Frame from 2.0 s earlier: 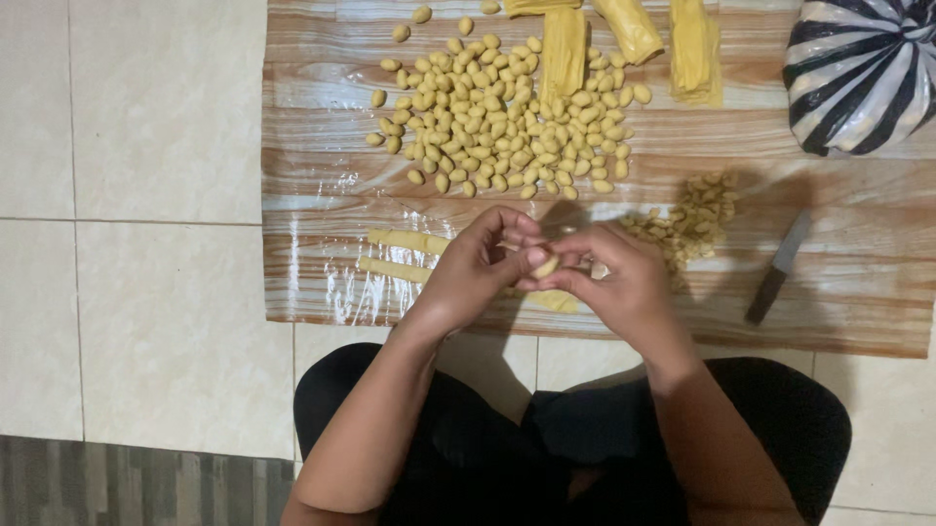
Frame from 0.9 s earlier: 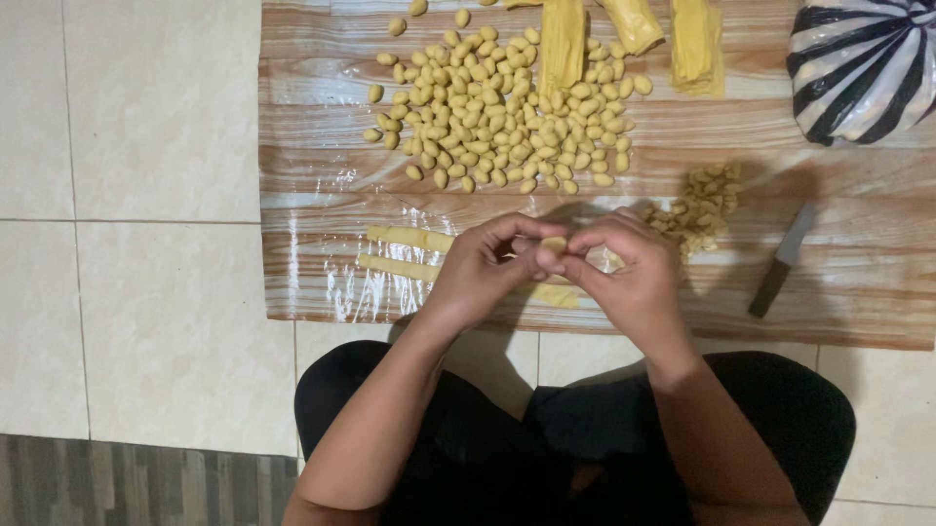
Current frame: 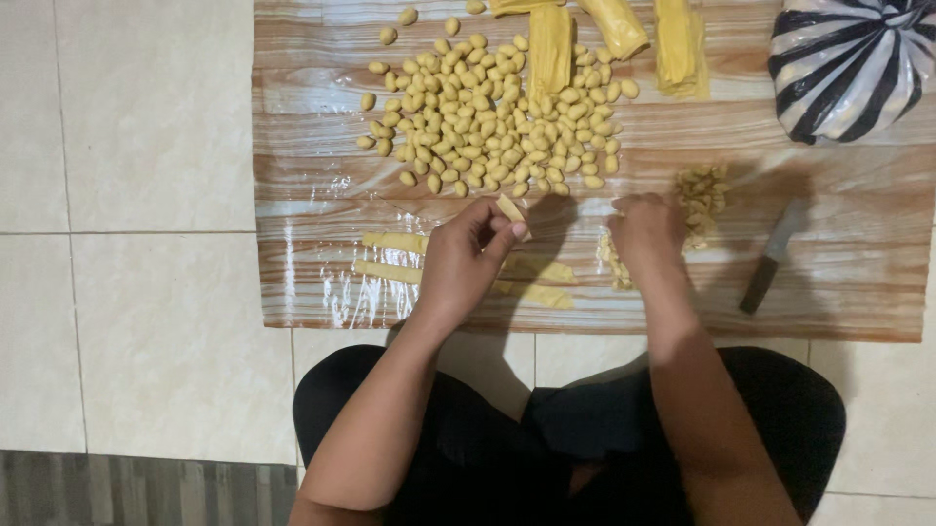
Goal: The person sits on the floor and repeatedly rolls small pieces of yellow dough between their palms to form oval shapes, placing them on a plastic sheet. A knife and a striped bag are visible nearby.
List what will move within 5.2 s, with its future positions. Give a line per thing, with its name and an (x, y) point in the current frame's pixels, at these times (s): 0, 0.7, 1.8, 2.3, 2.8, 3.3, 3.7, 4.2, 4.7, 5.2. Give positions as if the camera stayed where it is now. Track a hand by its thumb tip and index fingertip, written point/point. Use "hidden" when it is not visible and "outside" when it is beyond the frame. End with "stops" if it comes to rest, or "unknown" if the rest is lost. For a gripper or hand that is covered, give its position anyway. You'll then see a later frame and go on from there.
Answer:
small yellow dough piece: (510, 209) (523, 222) (542, 255) (375, 168) (320, 169) hidden hidden hidden hidden hidden
yellow dough strip: (389, 272) (389, 272) (389, 272) (389, 272) (389, 272) (453, 266) (367, 249) (241, 232) (589, 280) (595, 270)
left hand: (522, 230)/(512, 227) (536, 239)/(522, 215) (531, 246)/(539, 240) (375, 172)/(380, 146) (330, 178)/(325, 143) (464, 233)/(463, 213) (351, 227)/(371, 219) (215, 224)/(259, 183) (568, 278)/(588, 258) (565, 280)/(568, 260)
right hand: (617, 216)/(619, 210) (546, 235)/(546, 225) (531, 265)/(556, 242) (504, 288)/(493, 282) (502, 283)/(499, 284) (487, 241)/(492, 234) (410, 189)/(409, 151) (570, 232)/(572, 221) (621, 245)/(593, 243) (619, 247)/(633, 250)

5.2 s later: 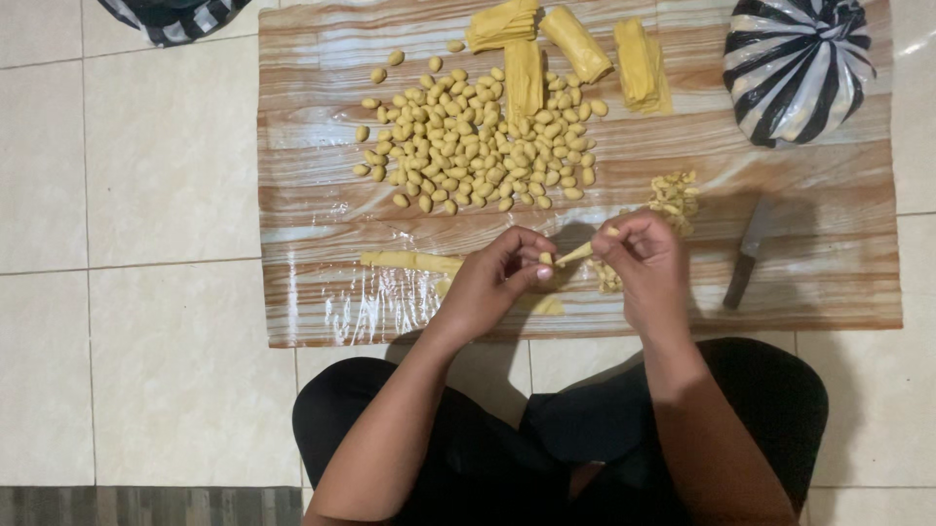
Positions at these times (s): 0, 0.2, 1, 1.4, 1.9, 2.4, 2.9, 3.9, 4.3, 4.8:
yellow dough strip: (570, 254) (564, 248) (560, 260) (548, 259) (535, 282) (551, 271) hidden hidden hidden hidden
small yellow dough piece: hidden hidden hidden hidden hidden hidden hidden hidden (495, 240) (525, 280)
left hand: (549, 272)/(551, 254) (546, 264)/(546, 243) (557, 271)/(554, 224) (548, 263)/(554, 239) (542, 266)/(537, 256) (554, 276)/(560, 250) (549, 274)/(543, 268) (535, 269)/(534, 232) (508, 245)/(496, 258) (529, 298)/(514, 279)
right hand: (596, 238)/(609, 239) (600, 238)/(613, 243) (576, 255)/(580, 223) (556, 276)/(555, 229) (546, 292)/(549, 269) (558, 282)/(555, 248) (554, 286)/(561, 277) (545, 289)/(553, 288) (637, 199)/(638, 197) (584, 224)/(588, 212)

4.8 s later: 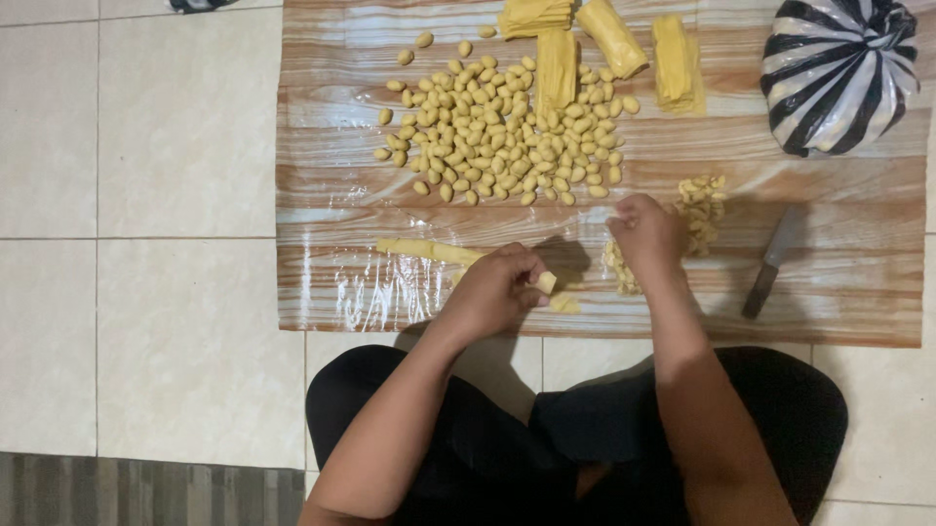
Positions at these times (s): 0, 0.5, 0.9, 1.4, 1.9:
small yellow dough piece: (546, 282) (537, 258) (547, 277) (536, 263) hidden
left hand: (548, 300)/(534, 281) (548, 265)/(544, 252) (540, 265)/(531, 252) (541, 276)/(543, 251) (532, 276)/(527, 261)
right hand: (605, 226)/(610, 215) (546, 263)/(555, 239) (529, 292)/(540, 267) (543, 278)/(542, 251) (537, 286)/(540, 270)

